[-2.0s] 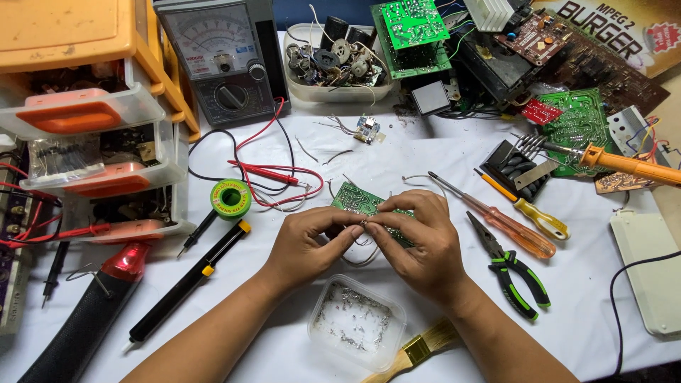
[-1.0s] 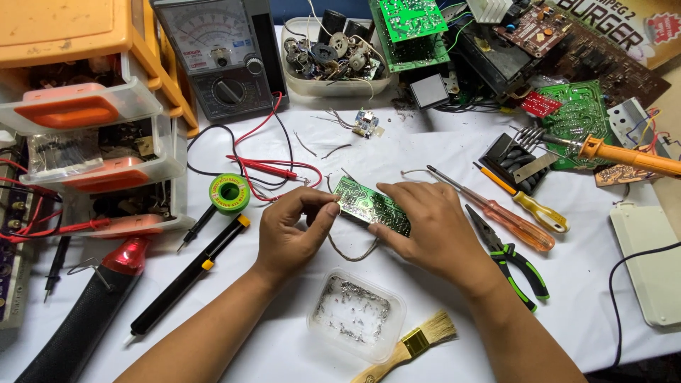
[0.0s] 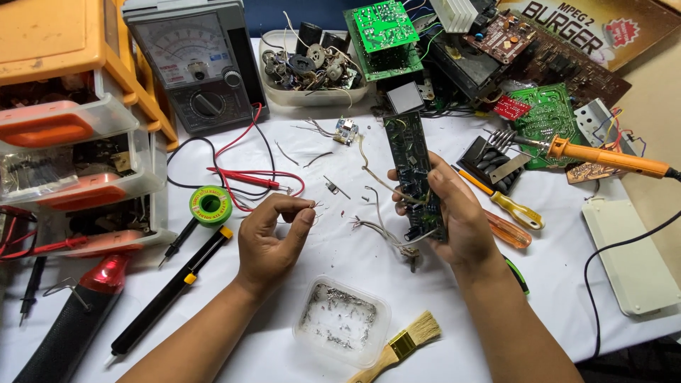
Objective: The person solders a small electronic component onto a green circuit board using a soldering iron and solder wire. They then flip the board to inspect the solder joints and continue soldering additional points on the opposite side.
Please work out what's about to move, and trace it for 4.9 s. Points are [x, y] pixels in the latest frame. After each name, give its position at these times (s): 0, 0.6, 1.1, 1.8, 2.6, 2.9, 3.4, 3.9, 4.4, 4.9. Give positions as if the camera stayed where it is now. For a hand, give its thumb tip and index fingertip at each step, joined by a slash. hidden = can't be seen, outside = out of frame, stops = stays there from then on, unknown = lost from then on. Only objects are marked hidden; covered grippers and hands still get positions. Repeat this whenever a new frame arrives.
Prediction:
long green circuit board with wires: [415, 177] [410, 181] [412, 181] [408, 184] [375, 197] [372, 201] [367, 206] [365, 207] [371, 202] [378, 201]
tiny electronic component with wire leads: [318, 205] [318, 206] [319, 207] [318, 207] [349, 206] [350, 210] [346, 216] stops
left hand: [311, 211]/[311, 206] [309, 211]/[311, 205] [311, 210]/[312, 206] [310, 212]/[311, 206] [346, 212]/[345, 207] [343, 214]/[345, 212] [339, 219]/[340, 217] stops
right hand: [436, 176]/[409, 153] [430, 173]/[400, 152] [436, 168]/[396, 165] [427, 172]/[392, 168] [384, 214]/[386, 165] [379, 216]/[380, 165] [367, 225]/[372, 173] [365, 225]/[368, 175] [386, 210]/[377, 168] [402, 205]/[376, 167]

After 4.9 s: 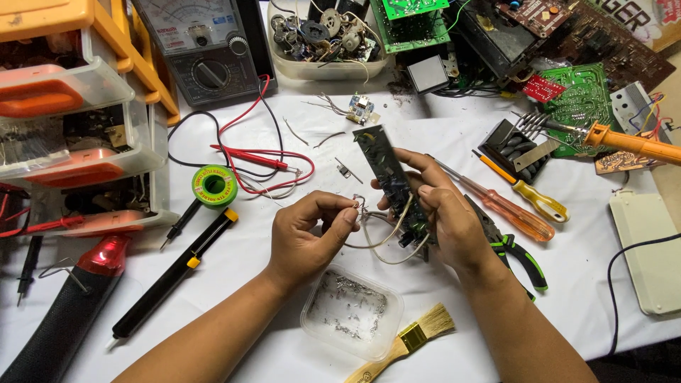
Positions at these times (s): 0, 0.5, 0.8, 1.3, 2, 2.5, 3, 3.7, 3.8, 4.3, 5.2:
long green circuit board with wires: [396, 188] [375, 211] [378, 211] [382, 197] [386, 195] [380, 197] [380, 199] [388, 193] [387, 194] [384, 196] [380, 202]
tiny electronic component with wire leads: [359, 204] [362, 208] [358, 203] [353, 196] [364, 191] [364, 194] [363, 195] [327, 178] [316, 172] [352, 177] [372, 201]
left hand: [354, 207]/[357, 205] [354, 211]/[357, 206] [353, 208]/[358, 203] [354, 208]/[349, 191] [360, 199]/[363, 198] [356, 203]/[362, 201] [357, 202]/[362, 201] [320, 183]/[326, 179] [311, 177]/[318, 175] [347, 184]/[349, 175] [364, 209]/[370, 206]
right hand: [423, 194]/[394, 150] [389, 218]/[370, 167] [394, 220]/[373, 165] [398, 214]/[388, 156] [407, 206]/[390, 153] [403, 211]/[390, 157] [399, 209]/[390, 155] [413, 199]/[384, 158] [414, 200]/[384, 159] [406, 203]/[383, 155] [399, 208]/[387, 157]

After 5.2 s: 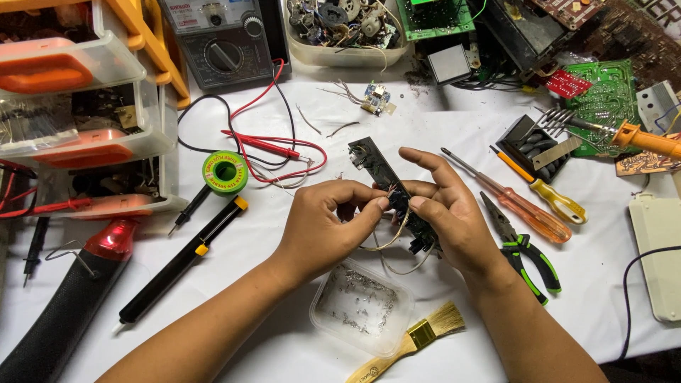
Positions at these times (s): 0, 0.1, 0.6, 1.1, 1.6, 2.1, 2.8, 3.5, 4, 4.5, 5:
left hand: [381, 202]/[387, 199] [381, 202]/[387, 199] [377, 203]/[383, 202] [375, 202]/[381, 203] [374, 203]/[380, 202] [375, 203]/[378, 200] [375, 202]/[379, 202] [377, 198]/[378, 196] [373, 196]/[376, 193] [373, 195]/[374, 192] [375, 193]/[375, 187]
right hand: [416, 203]/[405, 149] [414, 204]/[402, 149] [416, 201]/[406, 148] [415, 205]/[407, 149] [412, 209]/[408, 149] [408, 211]/[409, 148] [405, 212]/[412, 145] [403, 208]/[405, 150] [401, 207]/[389, 157] [397, 207]/[385, 160] [398, 207]/[387, 164]

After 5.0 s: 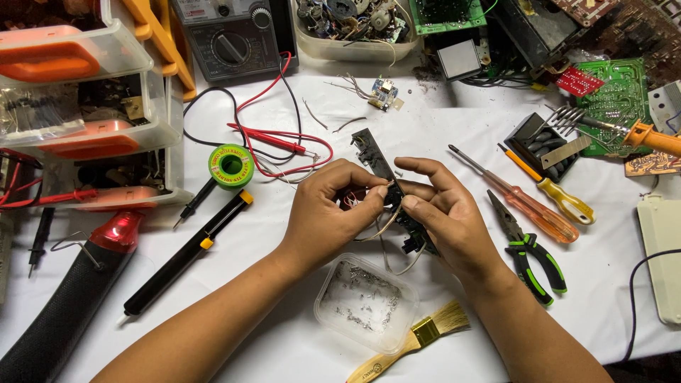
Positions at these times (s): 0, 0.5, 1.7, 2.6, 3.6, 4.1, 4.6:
long green circuit board with wires: [394, 190] [397, 188] [398, 185] [397, 185] [398, 186] [399, 188] [404, 179]
left hand: [382, 189]/[383, 183] [385, 185]/[386, 174] [387, 182]/[388, 166] [386, 184]/[388, 164] [387, 185]/[387, 171] [387, 185]/[387, 174] [385, 188]/[383, 177]
right hand: [406, 204]/[395, 160] [408, 200]/[406, 157] [412, 199]/[406, 163] [410, 200]/[407, 161] [406, 203]/[406, 159] [403, 206]/[406, 157] [402, 209]/[415, 153]

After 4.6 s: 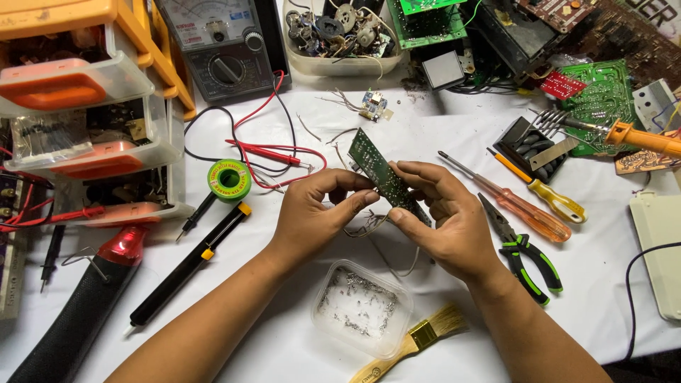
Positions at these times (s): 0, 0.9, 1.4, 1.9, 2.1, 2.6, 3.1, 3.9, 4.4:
left hand: [374, 194]/[371, 184] [372, 200]/[356, 171] [369, 199]/[346, 152] [371, 198]/[352, 153] [368, 198]/[355, 154] [368, 199]/[360, 156] [368, 199]/[360, 157] [365, 201]/[356, 151] [360, 207]/[357, 148]
right hand: [391, 214]/[400, 160] [391, 209]/[402, 161] [393, 207]/[391, 181] [393, 207]/[391, 183] [393, 207]/[390, 182] [392, 206]/[387, 181] [391, 206]/[385, 177] [390, 207]/[390, 163] [386, 203]/[382, 155]

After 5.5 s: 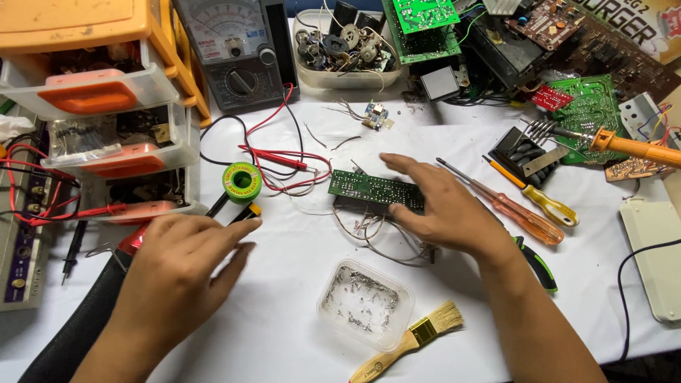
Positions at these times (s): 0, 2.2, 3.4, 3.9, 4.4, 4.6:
orange soldering iron: [619, 145] outside [486, 209] [481, 210] stops
green spool of solder wire: [242, 183] [242, 183] [255, 178] stops
left hand: [246, 246]/[254, 221] [338, 185]/[338, 180] [348, 198]/[354, 193] stops
right hand: [394, 208]/[383, 158] outside/[676, 186] [500, 203]/[489, 201] [493, 204]/[484, 202] stops

